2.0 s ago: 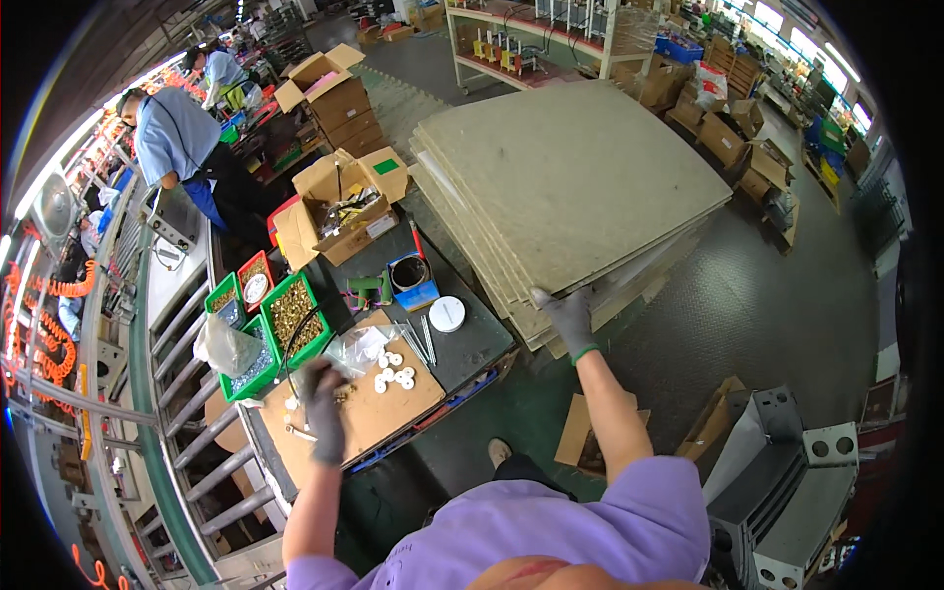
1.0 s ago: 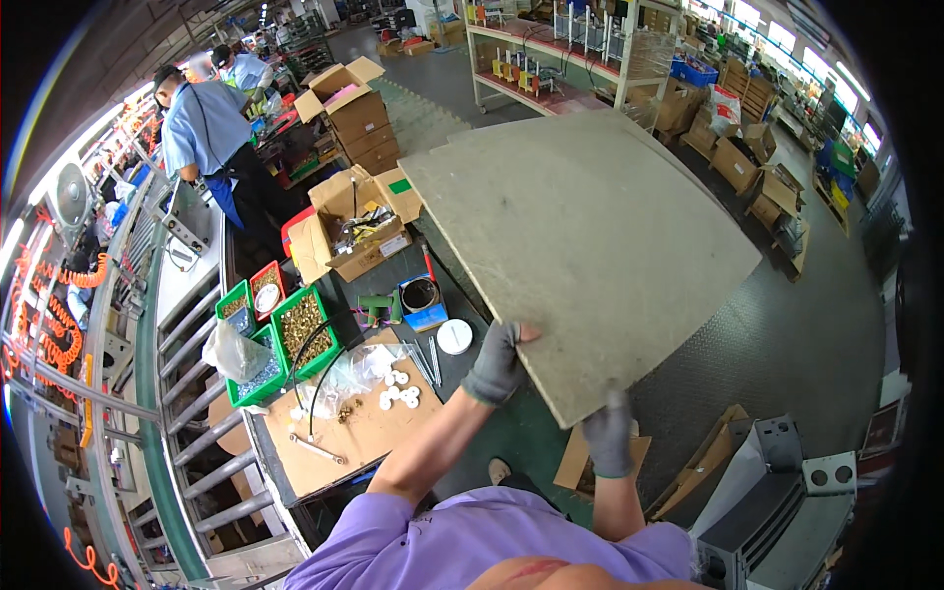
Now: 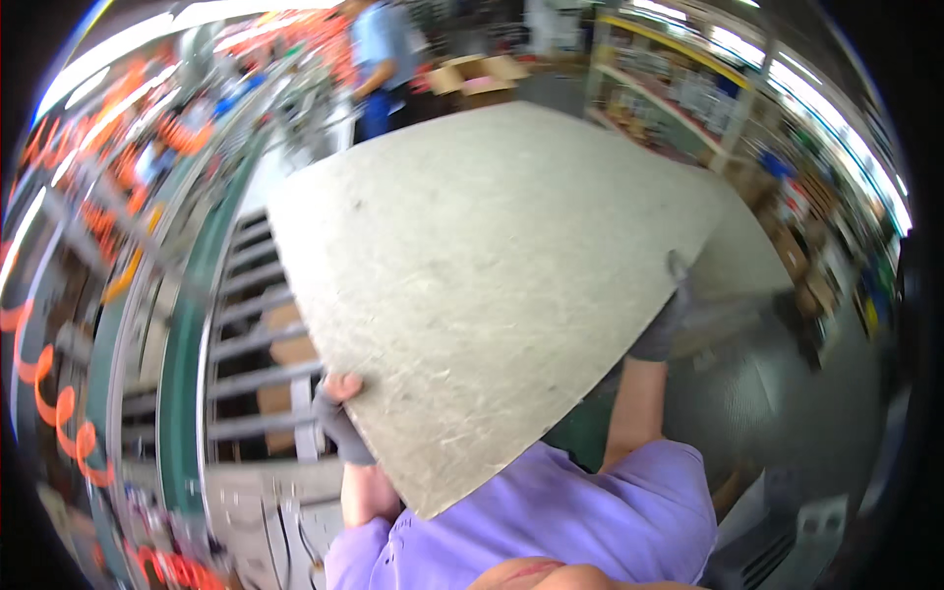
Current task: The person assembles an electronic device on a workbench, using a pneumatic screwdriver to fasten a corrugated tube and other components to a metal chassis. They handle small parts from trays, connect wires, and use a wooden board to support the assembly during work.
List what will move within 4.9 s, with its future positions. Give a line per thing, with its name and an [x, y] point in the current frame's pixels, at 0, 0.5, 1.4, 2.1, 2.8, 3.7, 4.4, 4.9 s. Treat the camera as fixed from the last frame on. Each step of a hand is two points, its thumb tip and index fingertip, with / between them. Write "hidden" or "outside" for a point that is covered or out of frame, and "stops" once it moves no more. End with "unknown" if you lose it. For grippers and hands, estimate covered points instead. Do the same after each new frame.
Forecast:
large grey-beige board: [479, 280] [348, 307] [278, 319] stops
steel ring wrench: [430, 363] [430, 363] [430, 363] [426, 355] [314, 471] [297, 448] [309, 459] [313, 459]
grey metal chassis: [280, 531] [280, 531] [280, 531] [309, 553] [296, 518] [296, 513] stops
left hand: [352, 383]/[374, 315] [284, 401]/[282, 369] [328, 435]/[330, 426] [260, 521]/[261, 516] [229, 480]/[232, 479] [268, 461]/[274, 466] [286, 465]/[289, 470] [289, 463]/[291, 467]
right hand: [675, 260]/[660, 236] [367, 169]/[363, 168] [270, 277]/[265, 278] [442, 364]/[444, 349] [338, 475]/[336, 469] [305, 440]/[329, 454] [308, 455]/[329, 463] [313, 448]/[330, 455]

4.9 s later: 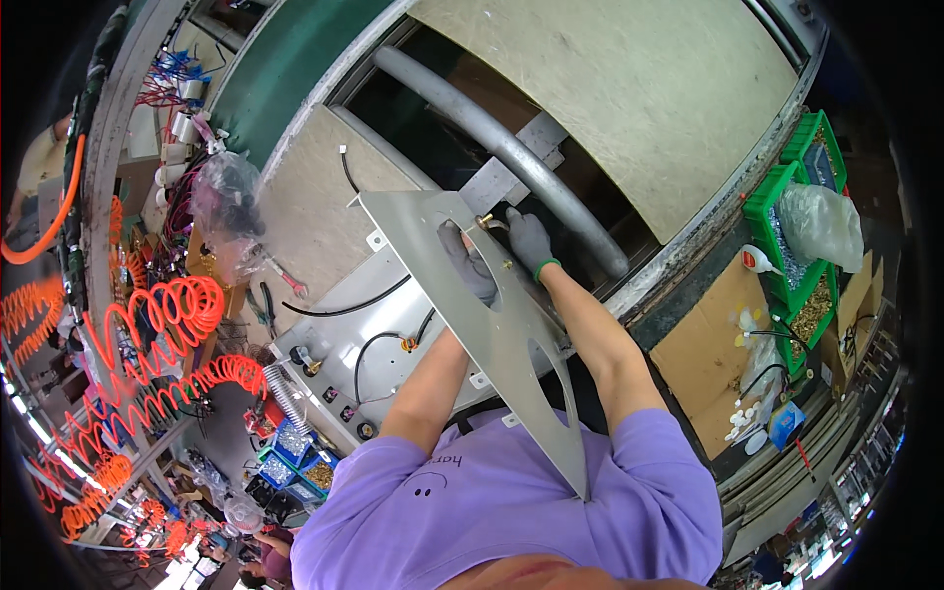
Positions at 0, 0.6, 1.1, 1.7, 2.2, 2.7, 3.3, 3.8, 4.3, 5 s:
steel ring wrench: [500, 224] [513, 201] [687, 333] [703, 366] [703, 366] [703, 366] [703, 366] [703, 366] hidden hidden
grey metal chassis: [435, 324] [435, 320] [440, 271] [448, 230] [445, 232] [441, 284] [459, 290] stops
black rubber hose: [351, 308] [351, 308] [351, 308] [351, 308] [351, 308] [351, 308] [351, 308] [382, 353] [377, 358] [410, 332]
left hand: [488, 246]/[476, 234] [485, 263]/[469, 245] [464, 230]/[449, 202] [450, 210]/[450, 179] [434, 219]/[430, 196] [445, 307]/[435, 285] [453, 409]/[452, 396] [381, 396]/[381, 380] [376, 368]/[382, 360] [437, 364]/[434, 354]
right hand: [511, 208]/[515, 225] [508, 200]/[505, 204] [678, 326]/[682, 326] [654, 370]/[662, 362] [592, 387]/[595, 376] [494, 388]/[491, 371] [410, 315]/[393, 305] [385, 345]/[383, 332] [318, 346]/[321, 336] [236, 255]/[237, 244]

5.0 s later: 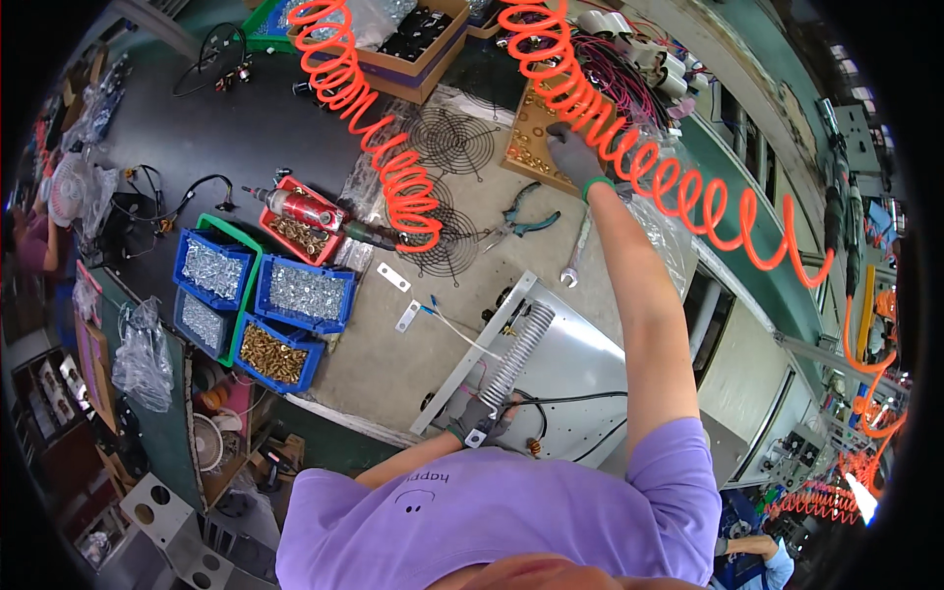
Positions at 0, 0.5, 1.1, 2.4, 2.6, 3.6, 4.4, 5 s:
small brass nut: hidden hidden hidden [536, 333] [515, 332] [509, 326] [509, 328] [514, 321]
left hand: [512, 411]/[518, 403] [511, 410]/[519, 404] [516, 417]/[523, 410] [507, 397]/[508, 391] [503, 392]/[504, 387] [505, 383]/[503, 376] stops
right hand: [547, 139]/[550, 132] [579, 94]/[578, 97] [585, 106]/[587, 106] [529, 330]/[525, 320] [509, 330]/[506, 322] [514, 336]/[514, 304] [512, 310]/[499, 320] [518, 304]/[504, 311]

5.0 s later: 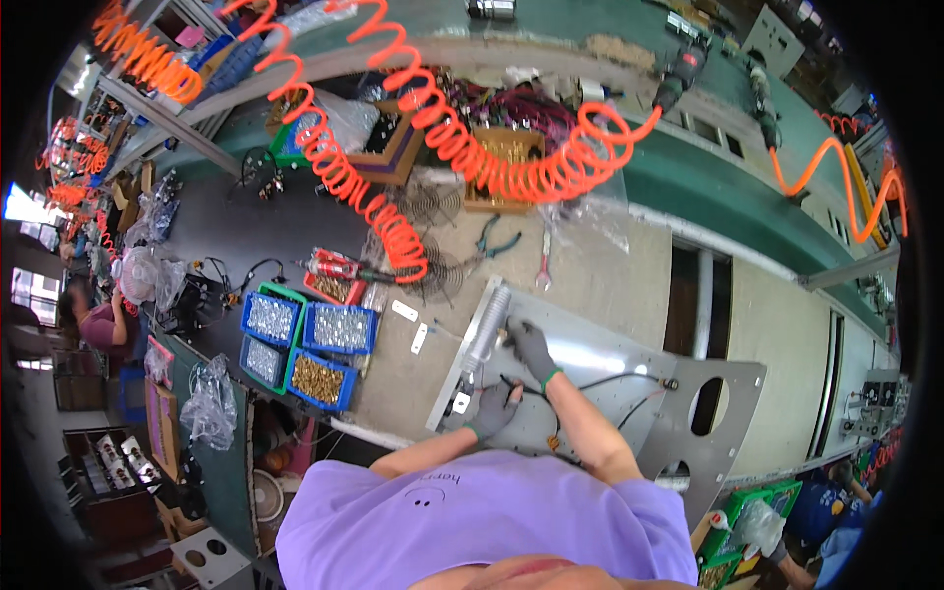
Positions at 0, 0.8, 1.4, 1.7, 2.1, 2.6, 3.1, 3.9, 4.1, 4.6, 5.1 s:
left hand: [519, 391]/[517, 386] [518, 389]/[519, 386] [516, 385]/[516, 383] [515, 382]/[515, 380] [515, 379]/[515, 377] [518, 391]/[521, 382] [418, 387]/[421, 378] [474, 334]/[470, 311] [465, 331]/[467, 315] [461, 341]/[459, 321] [465, 344]/[461, 322]
right hand: [511, 318]/[505, 330] [499, 327]/[497, 339] [512, 321]/[498, 338] [500, 329]/[498, 338] [499, 330]/[496, 335] [507, 356]/[507, 349] [511, 352]/[513, 351] [505, 350]/[507, 348] stops

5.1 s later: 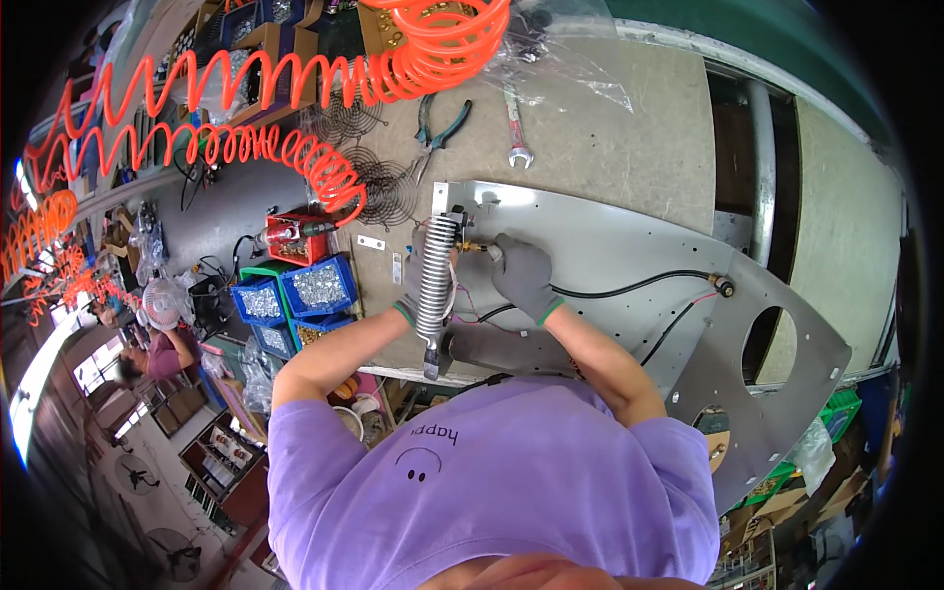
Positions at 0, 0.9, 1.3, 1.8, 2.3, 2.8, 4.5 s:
black rubber hose: [602, 294] [616, 293] [620, 283] [634, 279] [636, 283] [643, 282] [579, 298]
left hand: [452, 258]/[441, 232] [464, 243]/[452, 216] [393, 259]/[396, 245] [537, 255]/[549, 244] [532, 246]/[541, 234] [536, 252]/[542, 250] [526, 258]/[537, 247]
right hand: [494, 255]/[494, 247] [492, 247]/[494, 239] [495, 228]/[497, 222] [491, 227]/[493, 219] [487, 240]/[483, 217] [490, 234]/[492, 224] [427, 126]/[458, 77]

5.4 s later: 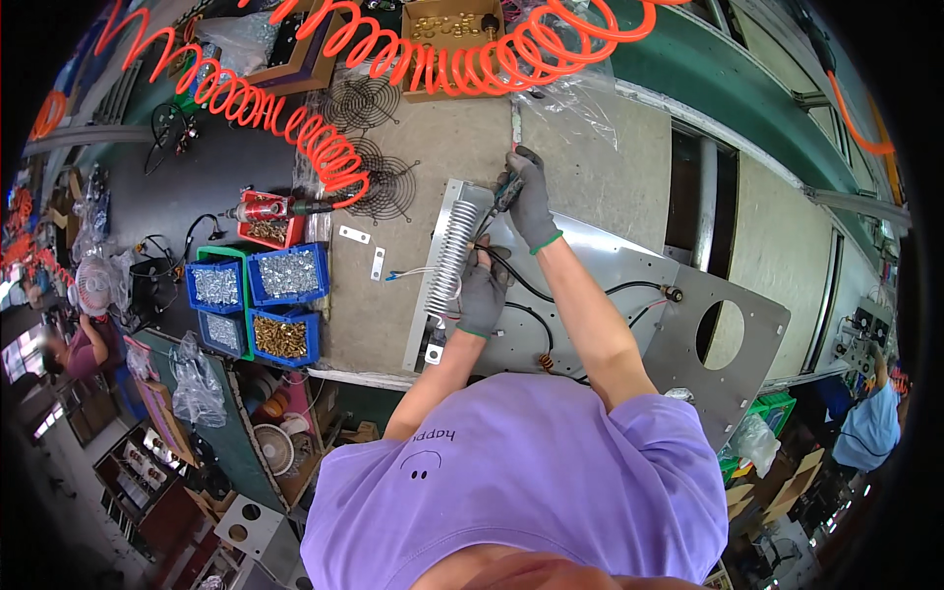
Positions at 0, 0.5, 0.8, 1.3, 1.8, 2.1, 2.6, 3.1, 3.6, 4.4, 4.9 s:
teal-handled pliers: [500, 199] [490, 266] [499, 228] [477, 274] [491, 234] [480, 267] [488, 239] [498, 214] [497, 217] [500, 213] [540, 189]
black rubber hose: [552, 299] [571, 300] [536, 290] [594, 297] [612, 291] [600, 296] [604, 293] [567, 301] stops
left hand: [480, 252]/[490, 238] [474, 248]/[477, 232] [480, 252]/[482, 239] [479, 242]/[483, 236] [486, 243]/[492, 236] [499, 241]/[498, 231] [492, 245]/[492, 229] [494, 249]/[499, 237] [501, 249]/[503, 239] [498, 251]/[496, 240] [484, 246]/[487, 242]
right hand: [511, 158]/[515, 150] [479, 255]/[492, 236] [500, 202]/[508, 189] [474, 260]/[494, 235] [488, 222]/[507, 196] [468, 266]/[495, 233] [485, 234]/[504, 208] [503, 187]/[506, 177] [502, 192]/[516, 175] [506, 192]/[519, 177] [567, 158]/[561, 162]

